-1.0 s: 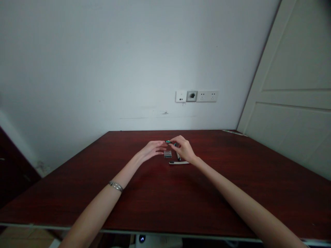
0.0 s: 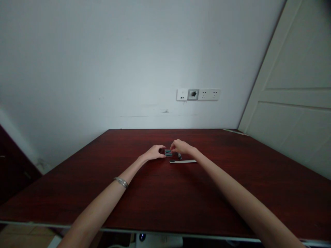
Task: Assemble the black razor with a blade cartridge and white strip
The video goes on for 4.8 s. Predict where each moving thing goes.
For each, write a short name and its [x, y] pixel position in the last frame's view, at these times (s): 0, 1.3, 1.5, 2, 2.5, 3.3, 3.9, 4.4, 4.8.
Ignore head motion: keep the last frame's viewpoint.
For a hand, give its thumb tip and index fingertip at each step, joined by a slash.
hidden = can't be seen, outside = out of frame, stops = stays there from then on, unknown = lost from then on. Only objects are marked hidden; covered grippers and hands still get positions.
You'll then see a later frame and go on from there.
black and silver razor handle: [179, 156] [179, 156] [178, 152] [179, 149] [199, 142] [219, 147] [229, 148] stops
clear cartridge case: [168, 154] [168, 154] [168, 154] [169, 152] [169, 149] [174, 146] [190, 152] [195, 152] [225, 147]
left hand: [166, 157]/[167, 148] [163, 156]/[165, 145] [164, 156]/[165, 144] [169, 156]/[170, 145] [169, 153]/[170, 143] [173, 150]/[172, 139] [189, 158]/[188, 138] [187, 154]/[186, 137] [167, 139]/[166, 135]
right hand: [173, 152]/[171, 152] [180, 147]/[180, 147] [178, 150]/[181, 151] [177, 153]/[177, 149] [198, 145]/[199, 148] [217, 150]/[219, 152] [197, 162]/[189, 145] [202, 158]/[196, 149] [229, 152]/[223, 147]

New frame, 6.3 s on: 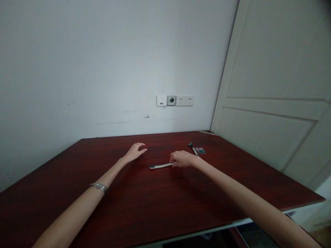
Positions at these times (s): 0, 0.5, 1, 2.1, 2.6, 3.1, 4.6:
white strip with dark tip: [165, 165] [165, 165] [205, 144] [208, 153] [199, 154] stops
left hand: [147, 149]/[146, 146] [147, 151]/[145, 146] [144, 153]/[143, 147] [142, 154]/[141, 150] [140, 156]/[141, 153] stops
right hand: [174, 167]/[171, 165] [174, 165]/[171, 164] [208, 147]/[210, 148] [204, 146]/[205, 144] [175, 151]/[175, 152] [163, 158]/[161, 157] [191, 147]/[194, 150]

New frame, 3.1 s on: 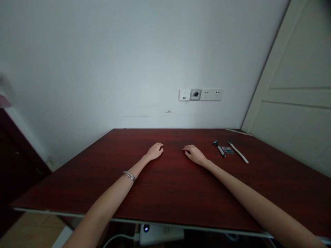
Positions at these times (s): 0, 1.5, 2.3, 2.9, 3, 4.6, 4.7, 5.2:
black and silver razor handle: [220, 149] [223, 149] [209, 142] [196, 136] [190, 134] [159, 149] stops
left hand: [163, 148]/[164, 146] [163, 148]/[164, 146] [163, 147]/[165, 145] [175, 140]/[175, 142] [178, 137]/[177, 140] [160, 148]/[157, 150] [160, 148]/[157, 150] [162, 149]/[158, 150]
right hand: [186, 151]/[182, 151] [217, 144]/[220, 148] unknown

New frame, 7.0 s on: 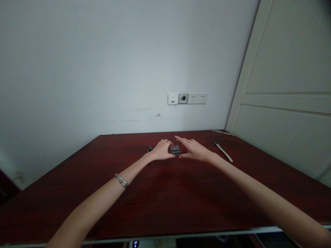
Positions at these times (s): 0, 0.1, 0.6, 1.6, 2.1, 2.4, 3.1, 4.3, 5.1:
clear cartridge case: [175, 149] [171, 150] [161, 154] stops
white strip with dark tip: [224, 152] [224, 152] [224, 152] [223, 152] [223, 152] [216, 151] [169, 156] [166, 159] [166, 159]
left hand: [175, 157]/[173, 147] [171, 158]/[169, 148] [161, 159]/[160, 151] [159, 155]/[158, 148] [151, 144]/[150, 144] [150, 143]/[149, 143] [158, 159]/[158, 146] [148, 146]/[147, 140] [139, 151]/[136, 150]
right hand: [181, 156]/[176, 136] [187, 149]/[183, 136] [219, 147]/[222, 148] unknown

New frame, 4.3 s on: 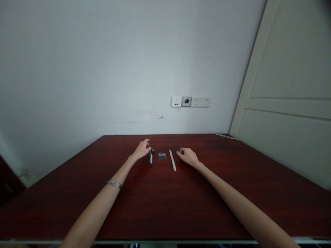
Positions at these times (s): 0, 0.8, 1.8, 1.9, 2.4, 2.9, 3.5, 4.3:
black and silver razor handle: [152, 158] [152, 158] [152, 158] [151, 158] [151, 152] [164, 146] [171, 147] [170, 154]
green blade cartridge: [153, 150] [153, 150] [153, 150] [153, 150] [153, 145] [167, 135] [172, 137] [166, 142]
left hand: [151, 148]/[150, 142] [142, 153]/[139, 152] [155, 159]/[149, 162] [155, 159]/[149, 162] [152, 154]/[150, 155] [165, 148]/[162, 150] [173, 152]/[169, 154] [156, 135]/[165, 139]
right hand: [178, 153]/[181, 156] [190, 151]/[191, 149] [191, 152]/[191, 151] [191, 152]/[191, 151] [191, 150]/[190, 146] [177, 144]/[173, 144] [173, 146]/[168, 147] [167, 149]/[168, 154]

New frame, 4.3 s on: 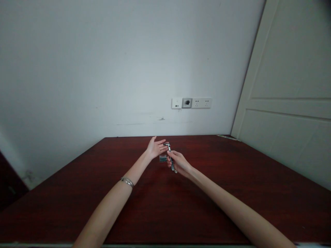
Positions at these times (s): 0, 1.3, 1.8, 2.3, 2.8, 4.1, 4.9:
black and silver razor handle: [170, 155] [169, 159] [169, 159] [174, 154] [174, 155] [169, 145] [163, 146]
green blade cartridge: [167, 143] [165, 150] [164, 153] [149, 153] [148, 152] hidden hidden
left hand: [157, 137]/[165, 141] [161, 143]/[171, 146] [160, 144]/[170, 147] [145, 143]/[154, 147] [147, 142]/[154, 147] [165, 155]/[168, 152] [168, 150]/[167, 150]
right hand: [168, 151]/[169, 155] [167, 150]/[167, 160] [167, 150]/[167, 160] [172, 146]/[172, 155] [172, 146]/[171, 156] [168, 144]/[168, 143] [171, 149]/[171, 148]

